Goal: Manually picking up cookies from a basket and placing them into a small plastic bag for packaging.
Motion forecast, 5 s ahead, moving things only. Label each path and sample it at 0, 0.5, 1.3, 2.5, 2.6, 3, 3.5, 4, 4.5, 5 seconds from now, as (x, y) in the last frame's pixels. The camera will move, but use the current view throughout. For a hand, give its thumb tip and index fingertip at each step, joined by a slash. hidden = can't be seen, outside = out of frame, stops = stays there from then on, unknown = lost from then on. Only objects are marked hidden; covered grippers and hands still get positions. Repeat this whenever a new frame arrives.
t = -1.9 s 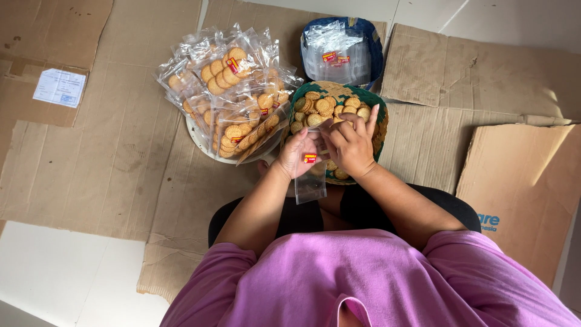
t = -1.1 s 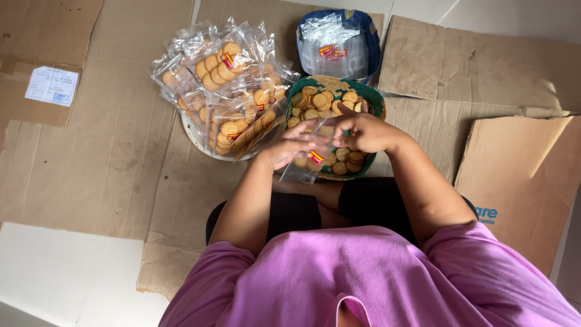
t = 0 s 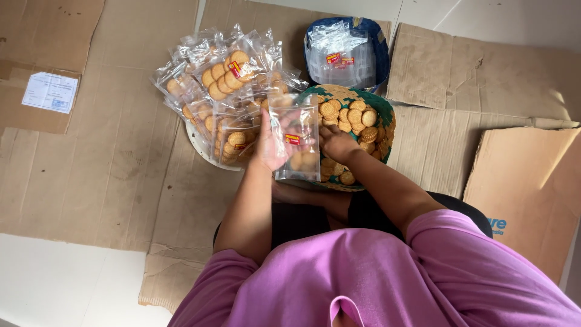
clear plastic bag with red label: (296, 143) (310, 144) (320, 154) (331, 99) (329, 98) (325, 103) (320, 104) stops
round golden cookie: hidden (348, 110) (339, 112) (303, 116) (302, 114) (298, 118) stops
round golden cookie: hidden hidden hidden hidden hidden hidden (371, 87) (379, 84) (389, 81) (357, 101)
left hand: (259, 107)/(301, 110) (277, 116)/(307, 97) (303, 133)/(337, 125) (312, 126)/(307, 116) (312, 124)/(305, 115) (308, 128)/(302, 120) (304, 128)/(298, 120) (304, 128)/(296, 119) (302, 128)/(294, 122) (307, 129)/(300, 124)
right hand: (324, 145)/(319, 135) (356, 113)/(352, 110) (341, 117)/(350, 104) (379, 84)/(377, 86) (354, 120)/(359, 122) (352, 145)/(352, 148) (375, 84)/(385, 79) (386, 79)/(397, 76) (389, 80)/(392, 74) (354, 101)/(358, 100)

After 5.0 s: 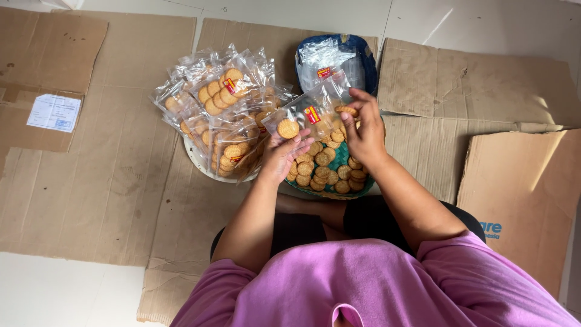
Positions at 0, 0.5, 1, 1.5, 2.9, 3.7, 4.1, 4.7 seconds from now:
clear plastic bag with red label: (310, 112) (311, 112) (311, 118) (313, 119) (313, 125) (315, 126) stops
round golden cookie: (346, 110) (361, 100) (364, 100) (344, 115) (306, 126) (305, 135) stops
left hand: (300, 137)/(293, 133) (298, 137)/(292, 133) (296, 140)/(292, 133) (297, 138)/(299, 134) (287, 128)/(285, 128) (289, 125)/(292, 122) stops
right hand: (343, 110)/(347, 109) (362, 100)/(365, 97) (362, 97)/(363, 85) (347, 109)/(352, 109) (323, 133)/(327, 133) (315, 140)/(319, 129) stops

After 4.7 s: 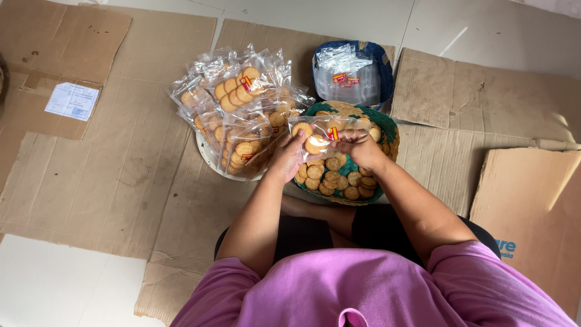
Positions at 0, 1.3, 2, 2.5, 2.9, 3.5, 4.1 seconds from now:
clear plastic bag with red label: (329, 135) (327, 144) (328, 143) (325, 145) (325, 147) (325, 125) (314, 116)
round golden cookie: (301, 132) (304, 134) (304, 137) (304, 138) (303, 139) (294, 129) (283, 123)
round golden cookie: (315, 144) (306, 151) (308, 154) (307, 155) (305, 156) (299, 145) (292, 139)
left hand: (302, 130)/(308, 126) (308, 133)/(317, 131) (314, 139)/(317, 131) (308, 133)/(316, 127) (311, 139)/(315, 124) (296, 129)/(299, 112) (284, 120)/(287, 113)
right hand: (331, 146)/(330, 139) (328, 160)/(326, 156) (333, 159)/(329, 152) (330, 162)/(328, 159) (331, 167)/(332, 166) (362, 123)/(354, 124) (318, 180)/(306, 167)

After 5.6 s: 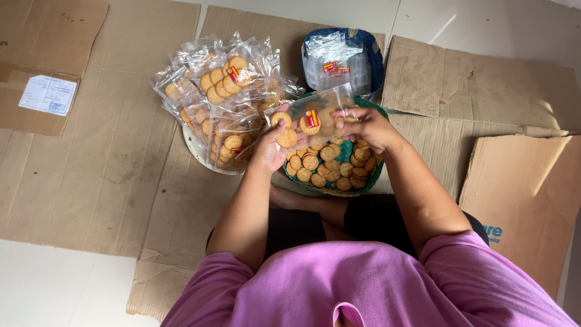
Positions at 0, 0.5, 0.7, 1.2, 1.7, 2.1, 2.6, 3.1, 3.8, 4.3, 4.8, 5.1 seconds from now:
clear plastic bag with red label: (311, 118) (315, 124) (317, 124) (318, 125) (316, 124) (316, 123) (313, 122) (313, 122) (304, 110) (301, 107) (298, 108) (305, 114)
round golden cookie: (281, 121) (289, 124) (291, 124) (292, 125) (290, 126) (290, 126) (286, 124) (286, 124) (272, 118) (268, 117) (265, 120) (272, 121)
round golden cookie: (287, 137) (296, 140) (299, 141) (299, 142) (301, 143) (301, 143) (298, 141) (297, 140) (285, 134) (282, 133) (280, 134) (284, 138)
round golden cookie: (310, 124) (314, 126) (316, 120) (312, 122) (306, 122) (305, 121) (300, 119) (301, 119) (287, 113) (282, 112) (280, 114) (288, 117)
round golden cookie: hidden hidden hidden hidden hidden hidden hidden hidden hidden hidden (363, 105) (364, 92)
left hand: (283, 120)/(285, 107) (297, 123)/(298, 112) (300, 122)/(299, 119) (294, 121)/(302, 123) (309, 133)/(303, 124) (310, 132)/(305, 127) (303, 124)/(303, 126) (300, 123)/(303, 125) (280, 114)/(290, 115) (274, 112)/(286, 114) (273, 114)/(285, 115) (282, 119)/(290, 118)
right hand: (338, 126)/(336, 117) (317, 136)/(322, 130) (319, 132)/(326, 126) (322, 128)/(325, 119) (321, 130)/(321, 118) (325, 134)/(322, 117) (326, 137)/(320, 117) (328, 141)/(320, 120) (347, 118)/(344, 120) (331, 147)/(336, 146) (362, 104)/(364, 101) (369, 93)/(380, 88)

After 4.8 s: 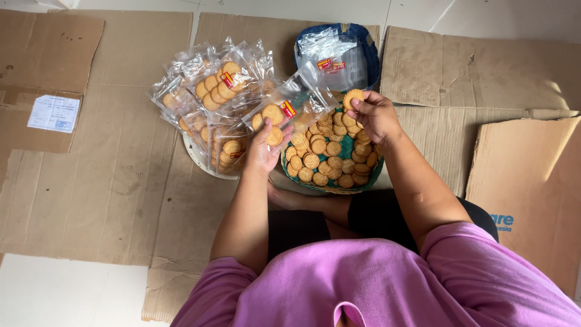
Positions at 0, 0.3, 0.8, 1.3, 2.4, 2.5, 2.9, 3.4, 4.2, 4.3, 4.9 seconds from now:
clear plastic bag with red label: (290, 107) (298, 113) (298, 115) (299, 116) (309, 130) (309, 130) (309, 129) (309, 129) (304, 121) (298, 116) (297, 117)
round golden cookie: (258, 122) (265, 122) (266, 123) (267, 123) (277, 130) (278, 131) (277, 130) (277, 129) (272, 125) (264, 121) (264, 125)
round golden cookie: (273, 135) (278, 138) (280, 139) (280, 140) (287, 146) (287, 148) (286, 147) (287, 147) (282, 144) (276, 140) (276, 143)
round golden cookie: (272, 114) (280, 117) (282, 119) (284, 119) (294, 126) (295, 128) (293, 126) (294, 126) (288, 120) (280, 116) (280, 119)
round golden cookie: (354, 100) (354, 87) (347, 93) (314, 120) (301, 141) (301, 142) (300, 141) (299, 141) (297, 135) (289, 131) (289, 133)
left hand: (265, 116)/(278, 116) (275, 119)/(283, 119) (279, 121)/(285, 121) (280, 121)/(285, 123) (295, 131)/(292, 126) (295, 133)/(291, 128) (296, 134)/(291, 127) (294, 132)/(290, 126) (289, 126)/(286, 122) (280, 121)/(278, 119) (281, 126)/(277, 124)
right hand: (353, 99)/(355, 95) (359, 87)/(370, 81) (350, 92)/(361, 88) (333, 104)/(330, 102) (328, 142)/(318, 135) (329, 145)/(317, 137) (329, 148)/(313, 129) (329, 149)/(314, 136) (339, 124)/(341, 124) (350, 98)/(348, 100) (322, 159)/(313, 149)

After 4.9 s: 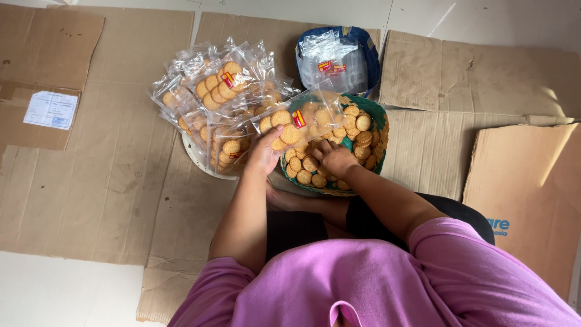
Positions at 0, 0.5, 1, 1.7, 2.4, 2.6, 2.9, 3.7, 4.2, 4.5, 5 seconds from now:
clear plastic bag with red label: (299, 117) (296, 118) (297, 119) (308, 126) (308, 125) (308, 125) (308, 123) (314, 143) (311, 144) (303, 131) (305, 133)
round golden cookie: (266, 124) (264, 126) (266, 126) (275, 129) (280, 131) (280, 132) (282, 131) (297, 167) (298, 166) (291, 161) (293, 161)
round golden cookie: (278, 143) (276, 142) (278, 144) (285, 146) (292, 148) (292, 149) (295, 147) (310, 171) (313, 168) (307, 161) (307, 161)
round golden cookie: (281, 119) (279, 120) (281, 121) (291, 124) (293, 125) (293, 125) (294, 124) (301, 153) (303, 143) (292, 138) (294, 139)
round golden cookie: (290, 134) (288, 134) (290, 135) (298, 138) (304, 139) (304, 141) (305, 138) (316, 160) (317, 156) (308, 147) (309, 148)
round golden cookie: hidden (353, 94) (316, 120) (313, 126) (308, 124) (308, 127) (311, 120) (311, 145) (307, 143) (298, 132) (298, 136)
left hand: (283, 126)/(279, 124) (280, 125)/(276, 124) (283, 127)/(279, 124) (294, 132)/(289, 126) (302, 134)/(294, 127) (301, 134)/(294, 127) (303, 135)/(295, 127) (322, 163)/(319, 151) (319, 156)/(315, 148) (305, 146)/(303, 137) (309, 152)/(306, 139)
right hand: (322, 159)/(314, 149) (354, 94)/(366, 90) (337, 102)/(333, 101) (323, 135)/(325, 128) (316, 131)/(319, 125) (318, 136)/(321, 126) (313, 136)/(324, 116) (326, 146)/(327, 141) (321, 139)/(321, 133) (344, 88)/(347, 91) (339, 151)/(342, 141)

